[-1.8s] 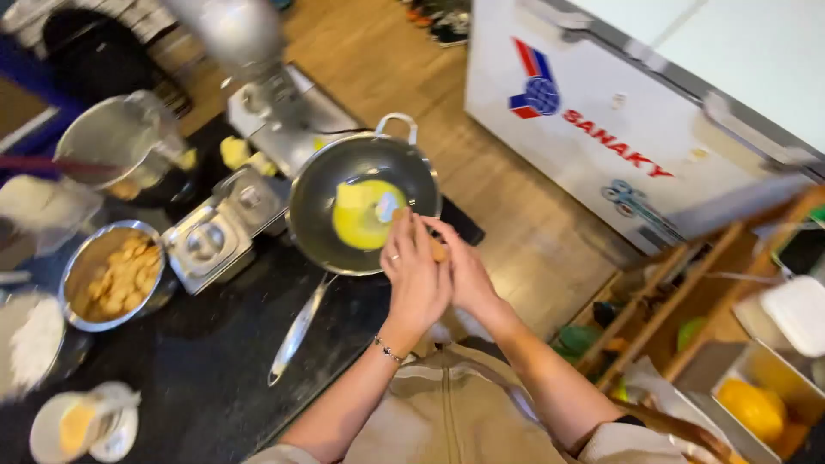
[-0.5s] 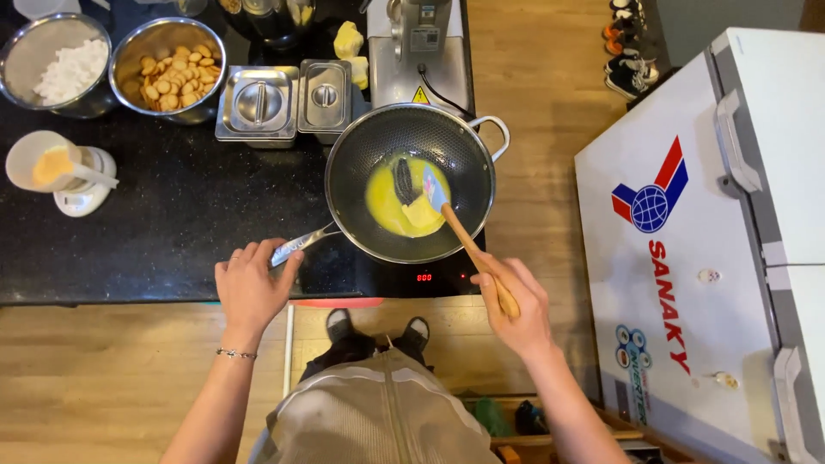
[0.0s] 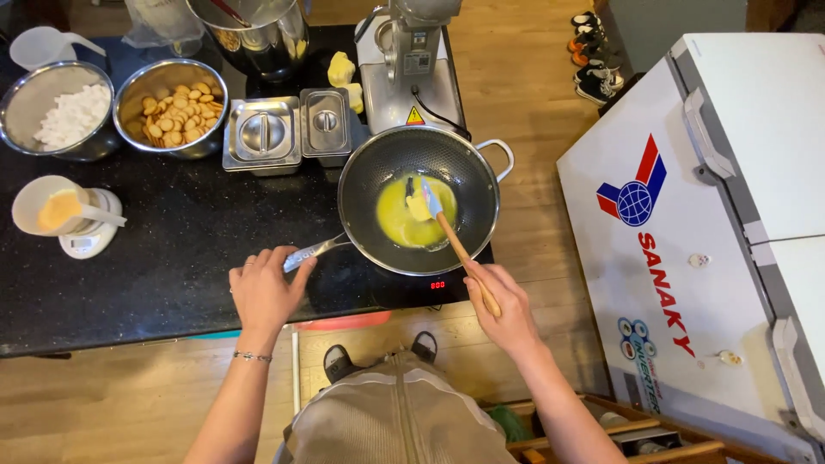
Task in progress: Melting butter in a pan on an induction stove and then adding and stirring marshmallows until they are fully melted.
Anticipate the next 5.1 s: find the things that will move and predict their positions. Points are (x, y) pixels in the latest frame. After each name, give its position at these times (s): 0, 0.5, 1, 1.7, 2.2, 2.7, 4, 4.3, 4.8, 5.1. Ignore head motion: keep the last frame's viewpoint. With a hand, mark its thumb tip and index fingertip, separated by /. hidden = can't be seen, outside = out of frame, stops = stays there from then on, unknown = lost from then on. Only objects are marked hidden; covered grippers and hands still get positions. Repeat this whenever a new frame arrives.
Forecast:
blue spatula with wooden handle: (456, 242) (445, 232) (452, 243) (446, 239) (447, 240) (445, 243) (433, 258) (445, 238) (460, 254) (426, 233)
melting butter chunk: (419, 206) (413, 201) (420, 207) (419, 203) (420, 210) (412, 220) (396, 219) (419, 201) (424, 218) (394, 199)
right hand: (469, 282)/(462, 263) (458, 269)/(447, 254) (463, 284)/(452, 269) (453, 279)/(443, 268) (455, 280)/(445, 270) (461, 285)/(450, 277) (451, 301)/(440, 296) (452, 280)/(442, 274) (473, 295)/(463, 291) (438, 274)/(428, 271)

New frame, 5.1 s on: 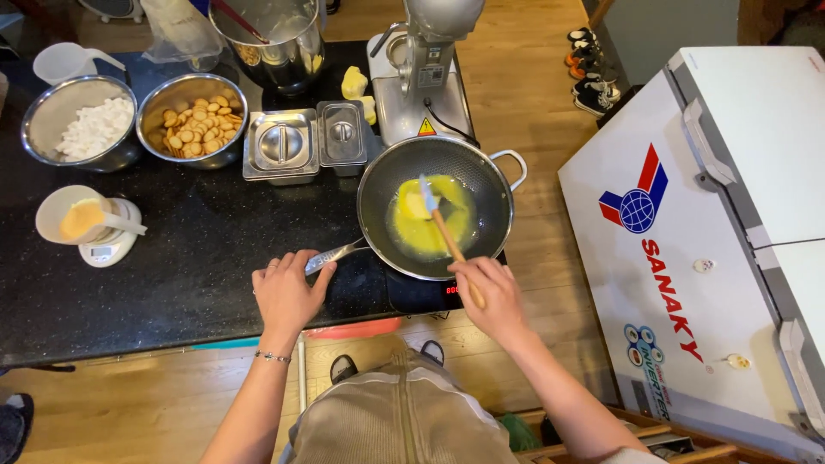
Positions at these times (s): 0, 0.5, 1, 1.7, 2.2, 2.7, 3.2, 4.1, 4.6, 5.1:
blue spatula with wooden handle: (447, 237) (460, 230) (476, 249) (477, 259) (449, 244) (461, 240) (475, 250) (464, 260) (461, 257) (453, 251)
melting butter chunk: (416, 205) (433, 199) (444, 225) (429, 238) (421, 198) (435, 197) (444, 213) (422, 228) (419, 230) (412, 220)
right hand: (460, 276)/(451, 274) (467, 267)/(459, 263) (488, 282)/(478, 281) (496, 296)/(486, 296) (456, 280)/(448, 277) (469, 278)/(461, 275) (485, 289)/(479, 287) (482, 293)/(475, 297) (478, 291)/(471, 293) (470, 287)/(462, 287)

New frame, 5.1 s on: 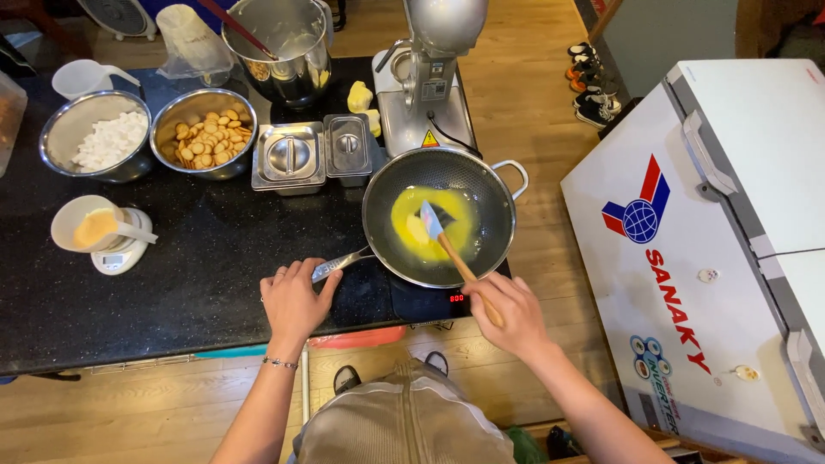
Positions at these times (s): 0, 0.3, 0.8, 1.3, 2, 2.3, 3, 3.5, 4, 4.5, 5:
blue spatula with wooden handle: (456, 259) (478, 250) (482, 255) (476, 270) (498, 263) (502, 259) (491, 270) (478, 269) (484, 271) (492, 271) (492, 279)
melting butter chunk: (416, 228) (446, 215) (451, 228) (436, 248) (443, 223) (443, 223) (443, 223) (439, 237) (444, 236) (447, 249) (453, 249)
left hand: (340, 273)/(322, 268) (339, 274)/(323, 268) (338, 275)/(322, 268) (339, 276)/(322, 271) (361, 298)/(338, 303) (358, 292)/(338, 293) (366, 291)/(345, 295) (355, 296)/(336, 299) stops
right hand: (473, 295)/(466, 295) (484, 286)/(477, 285) (489, 289)/(481, 290) (491, 303)/(484, 305) (516, 300)/(506, 299) (523, 295)/(510, 295) (508, 302)/(498, 302) (491, 298)/(485, 299) (495, 296)/(489, 302) (497, 291)/(492, 297) (503, 310)/(495, 314)

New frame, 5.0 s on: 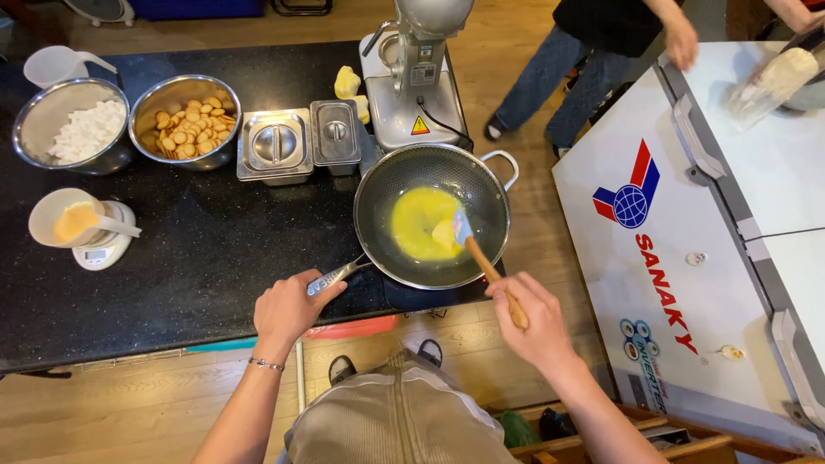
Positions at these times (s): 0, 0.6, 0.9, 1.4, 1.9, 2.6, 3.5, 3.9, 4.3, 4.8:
steel wok pan: (432, 217) (431, 215) (431, 215) (432, 214) (432, 214) (432, 214) (434, 213) (432, 213) (432, 207) (421, 152)
blue spatula with wooden handle: (485, 263) (469, 260) (443, 253) (457, 250) (469, 261) (473, 248) (473, 243) (474, 244) (473, 254) (503, 189)
melting butter chunk: (445, 233) (433, 225) (403, 219) (412, 220) (426, 233) (433, 220) (438, 206) (439, 213) (425, 225) (438, 170)
left hand: (341, 286)/(322, 290) (341, 285)/(321, 289) (341, 283)/(322, 286) (416, 326)/(407, 317) (471, 332)/(450, 314) (356, 305)/(348, 319) (322, 273)/(308, 281) (343, 295)/(324, 300) (357, 310)/(341, 315) (324, 273)/(308, 276)
right hand: (496, 294)/(488, 298) (479, 297)/(472, 300) (460, 290)/(453, 293) (477, 286)/(468, 288) (492, 293)/(484, 298) (492, 284)/(484, 285) (482, 278)/(477, 280) (486, 278)/(480, 280) (490, 282)/(486, 286) (525, 210)/(523, 223)

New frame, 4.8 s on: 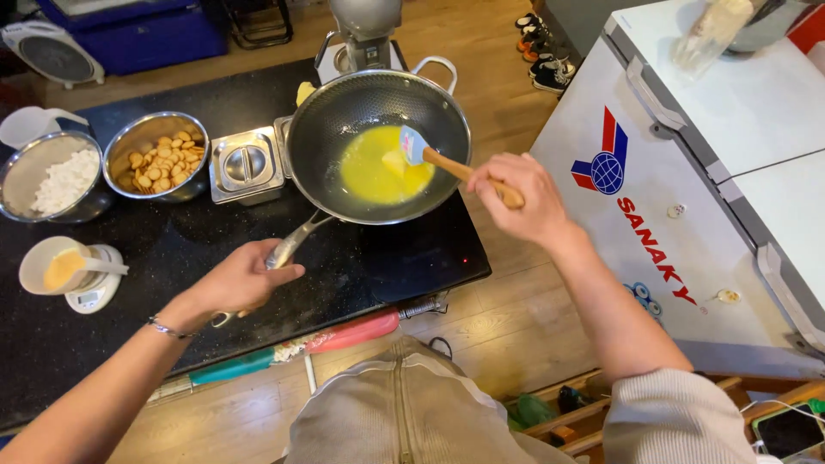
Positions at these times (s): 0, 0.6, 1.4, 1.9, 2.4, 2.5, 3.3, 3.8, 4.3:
steel wok pan: (378, 148) (379, 162) (306, 243) (263, 267) (255, 262) (253, 261) (240, 253) (153, 322) (177, 291)
blue spatula with wooden handle: (456, 168) (450, 186) (354, 270) (314, 284) (262, 231) stops
melting butter chunk: (394, 161) (159, 206) stops
grey-blue cleaning cloth: (335, 158) (335, 158) (335, 158) (335, 158) (335, 158) (335, 158) (335, 158) (335, 163) (292, 272)
left hand: (300, 273)/(284, 279) (316, 287)/(307, 290) (293, 382)/(288, 381) (260, 411)/(255, 411) unknown
right hand: (474, 181)/(475, 193) (470, 199)/(463, 208) (395, 287)/(396, 273) (396, 283)/(388, 276) (657, 277)/(653, 280) (729, 298)/(721, 300) (349, 202)/(345, 194) (322, 212)/(336, 211) (294, 271)/(298, 249)

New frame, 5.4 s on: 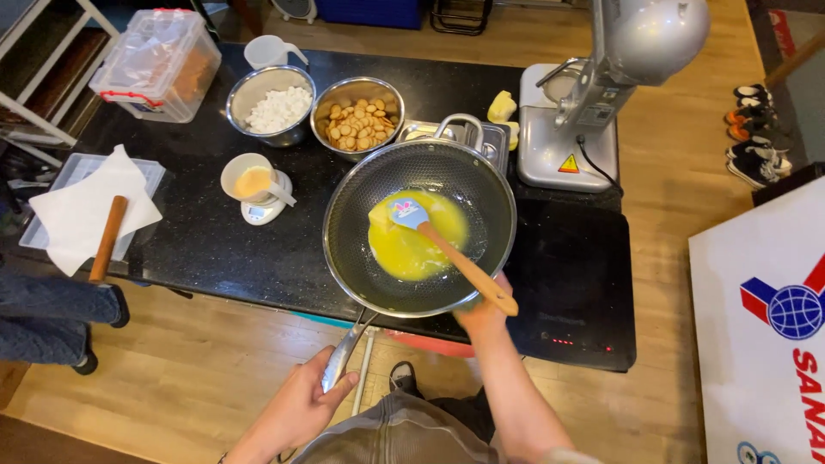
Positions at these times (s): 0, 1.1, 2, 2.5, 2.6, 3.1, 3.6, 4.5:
steel wok pan: (419, 229) (451, 241) (389, 219) (399, 217) (402, 217) (414, 205) (515, 248) (574, 246)
blue spatula with wooden handle: (451, 253) (451, 253) (451, 253) (451, 253) (451, 253) (451, 253) (451, 253) (628, 273)
melting butter chunk: (380, 215) (380, 215) (380, 215) (380, 215) (380, 215) (380, 215) (380, 215) (589, 246)
grey-blue cleaning cloth: hidden (554, 299) (589, 237) (588, 241) (534, 232) (492, 261) (487, 261) (477, 263)
left hand: (356, 374)/(345, 380) (377, 376)/(360, 381) (344, 364)/(326, 374) (354, 362)/(334, 371) (355, 360)/(335, 370) (366, 348)/(345, 360) (427, 347)/(410, 348) (476, 309)/(455, 303)
right hand: (451, 280)/(471, 251) (565, 294)/(558, 288) (567, 246)/(586, 214) (566, 255)/(586, 220) (519, 249)/(528, 210) (462, 282)/(465, 274) (539, 363)/(574, 337) (613, 290)/(609, 280)

